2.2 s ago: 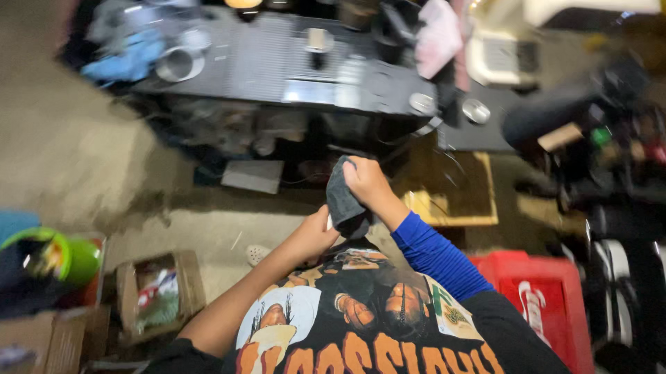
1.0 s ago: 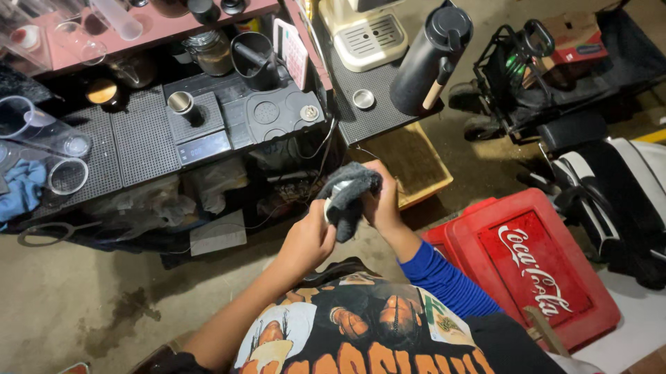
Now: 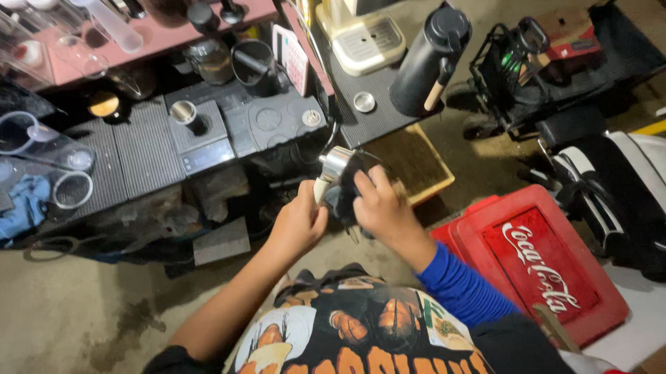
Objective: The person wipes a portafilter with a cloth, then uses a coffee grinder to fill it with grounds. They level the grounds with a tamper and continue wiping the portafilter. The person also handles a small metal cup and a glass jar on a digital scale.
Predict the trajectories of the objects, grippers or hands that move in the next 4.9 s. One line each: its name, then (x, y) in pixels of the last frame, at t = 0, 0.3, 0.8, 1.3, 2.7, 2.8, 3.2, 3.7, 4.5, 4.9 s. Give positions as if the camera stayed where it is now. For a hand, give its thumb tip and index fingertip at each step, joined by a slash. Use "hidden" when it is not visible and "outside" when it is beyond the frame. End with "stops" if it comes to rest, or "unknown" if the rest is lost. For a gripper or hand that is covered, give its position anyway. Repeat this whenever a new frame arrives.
portafilter with cream handle: (327, 179) (317, 172) (268, 165) (241, 176) (81, 183) (92, 175) (150, 132) (127, 179) (126, 166) (123, 168)
dark blue-grey cloth: (352, 187) (334, 208) (279, 187) (239, 210) (99, 147) (98, 137) (98, 137) (156, 146) (124, 143) (131, 142)
metal filter basket: (338, 163) (328, 159) (278, 147) (254, 165) (69, 164) (82, 154) (143, 110) (121, 161) (126, 153) (124, 155)
left hand: (323, 208)/(315, 191) (315, 198)/(305, 177) (270, 188)/(267, 175) (237, 200)/(231, 183) (104, 197)/(100, 191) (111, 191)/(110, 184) (167, 149)/(161, 139) (135, 190)/(139, 188) (133, 181)/(125, 178) (127, 180)/(125, 181)
right hand: (365, 197)/(358, 176) (341, 188)/(330, 163) (285, 178)/(287, 159) (243, 189)/(241, 168) (111, 139)/(104, 123) (94, 134)/(82, 123) (165, 105)/(161, 101) (167, 116)/(147, 100) (133, 135)/(118, 143) (133, 152)/(130, 150)

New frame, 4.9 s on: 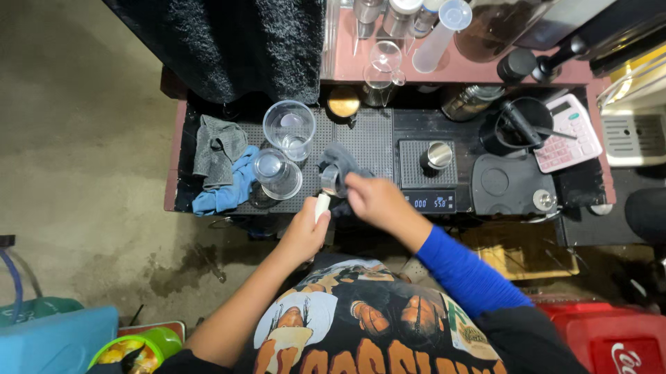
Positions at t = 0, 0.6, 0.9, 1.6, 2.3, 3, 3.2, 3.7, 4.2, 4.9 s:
portafilter with cream handle: (327, 194) (319, 191) (311, 193) (304, 196) (319, 182) (537, 183) (589, 196) (633, 201) (641, 199) (584, 221)
dark blue-grey cloth: (343, 168) (341, 173) (346, 176) (347, 179) (350, 188) (354, 172) stops
metal filter basket: (333, 181) (325, 175) (315, 173) (297, 173) (309, 155) (520, 160) (564, 176) (602, 185) (609, 184) (600, 211)
left hand: (327, 211)/(321, 206) (321, 209)/(312, 197) (315, 208)/(317, 207) (309, 212)/(316, 210) (330, 195)/(325, 192) (525, 213)/(529, 201) (571, 224)/(579, 215) (616, 226)/(620, 220) (627, 225)/(628, 219) (573, 240)/(572, 237)
right hand: (351, 190)/(348, 184) (342, 194)/(340, 189) (366, 163)/(357, 158) (365, 156)/(361, 158) (371, 182)/(369, 156) (608, 215)/(657, 169) outside outside outside (657, 229)/(657, 225)

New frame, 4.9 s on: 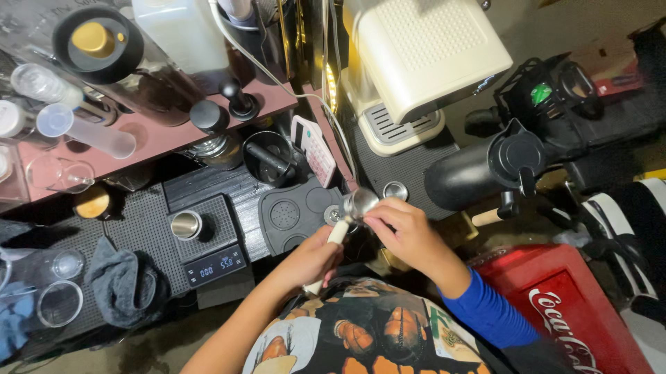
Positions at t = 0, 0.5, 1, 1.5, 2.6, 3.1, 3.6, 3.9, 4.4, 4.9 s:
portafilter with cream handle: (347, 222) (328, 239) (329, 236) (340, 234) (304, 249) (363, 219) (386, 194) (370, 200) (417, 178) (422, 161)
metal filter basket: (363, 203) (399, 170) (406, 165) (406, 165) (406, 165) (406, 165) (406, 165) (406, 165) hidden hidden
metal filter basket: (394, 192) (394, 192) (388, 203) (356, 221) (320, 243) (381, 211) (404, 184) (415, 173) (432, 157) hidden
left hand: (339, 247)/(345, 242) (321, 263)/(328, 257) (324, 261)/(331, 255) (334, 261)/(337, 253) (289, 276)/(284, 259) (350, 248)/(357, 231) (376, 223)/(369, 209) (379, 215)/(371, 204) (419, 206)/(414, 216) (489, 89)/(495, 55)
right hand: (367, 219)/(367, 214) (397, 173)/(399, 165) (396, 207)/(395, 204) (353, 232)/(352, 227) (360, 218)/(342, 195) (392, 223)/(417, 163) (432, 164)/(430, 136) (409, 172)/(419, 135) (415, 176)/(399, 176) (441, 88)/(419, 80)

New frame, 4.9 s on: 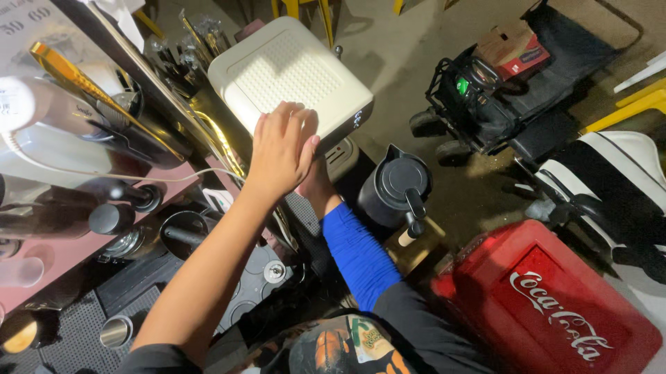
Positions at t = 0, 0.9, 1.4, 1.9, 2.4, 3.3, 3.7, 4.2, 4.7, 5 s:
portafilter with cream handle: (320, 200) (325, 170) (329, 176) stops
left hand: (317, 138)/(308, 109) (316, 146)/(305, 113) (355, 115)/(343, 84) (361, 109)/(336, 83) (345, 113)/(334, 80) (351, 119)/(335, 81) (334, 101)/(333, 79) (346, 117)/(334, 81) (334, 102)/(334, 80) (334, 102)/(334, 80)
right hand: (301, 136)/(283, 134) (333, 182)/(328, 184) (335, 182)/(322, 187) stops

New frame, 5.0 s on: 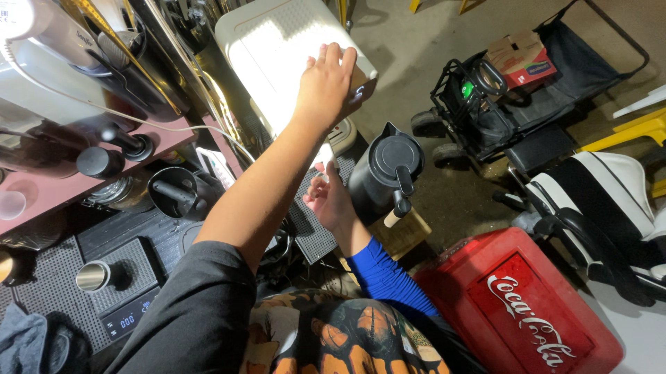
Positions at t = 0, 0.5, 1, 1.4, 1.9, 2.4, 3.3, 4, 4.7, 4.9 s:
portafilter with cream handle: (325, 154) (325, 155) (326, 144) (328, 141) (317, 155) (306, 169) outside (364, 370) outside outside
metal filter basket: hidden hidden hidden hidden hidden (313, 148) outside (374, 352) outside outside
left hand: (342, 78)/(344, 53) (355, 89)/(345, 57) (350, 99)/(342, 60) (319, 109)/(324, 73) (315, 109)/(320, 74) (305, 97)/(314, 76) (261, 360)/(280, 372) outside outside outside
right hand: (333, 163)/(318, 167) (333, 164)/(318, 169) (307, 179)/(309, 175) (319, 134)/(328, 131) (275, 146)/(273, 137) (299, 188)/(296, 185) outside outside outside outside

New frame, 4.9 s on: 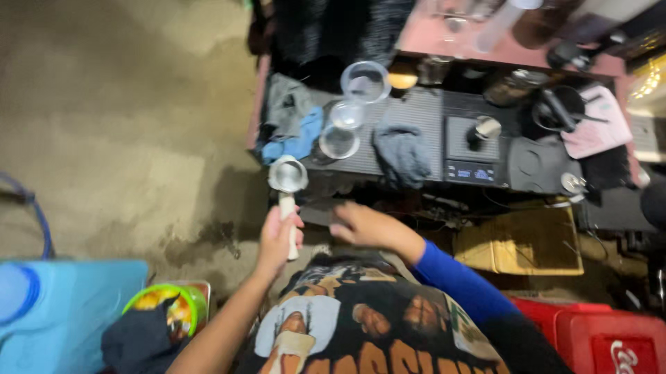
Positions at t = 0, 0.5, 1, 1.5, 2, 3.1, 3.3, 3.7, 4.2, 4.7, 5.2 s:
portafilter with cream handle: (287, 195) (231, 209) (244, 176) (273, 203) (315, 187) (382, 201) (376, 199) (357, 174) (363, 177) (363, 162) (360, 160)
grey ribbed cloth: (286, 102) (273, 90) (178, 112) (257, 139) (323, 184) (418, 172) (415, 170) (384, 141) (432, 132) (413, 152) (398, 185)
metal filter basket: (288, 175) (226, 191) hidden hidden hidden hidden hidden hidden hidden (377, 147) (375, 138)
left hand: (293, 216)/(296, 209) (241, 226)/(247, 219) (250, 186)/(254, 190) (276, 200)/(284, 204) (312, 212)/(313, 217) (393, 210)/(382, 220) (395, 210)/(380, 220) (367, 183)/(358, 196) (363, 198)/(360, 199) (357, 190)/(346, 184) (359, 184)/(352, 171)
right hand: (333, 232)/(337, 220) (286, 109)/(283, 90) (234, 111)/(225, 88) (271, 176)/(277, 158) (346, 136)/(341, 137) (451, 147)/(416, 139) (447, 142)/(421, 133) (391, 146)/(388, 141) (384, 169)/(399, 137) (397, 171)/(391, 148) (413, 163)/(400, 145)

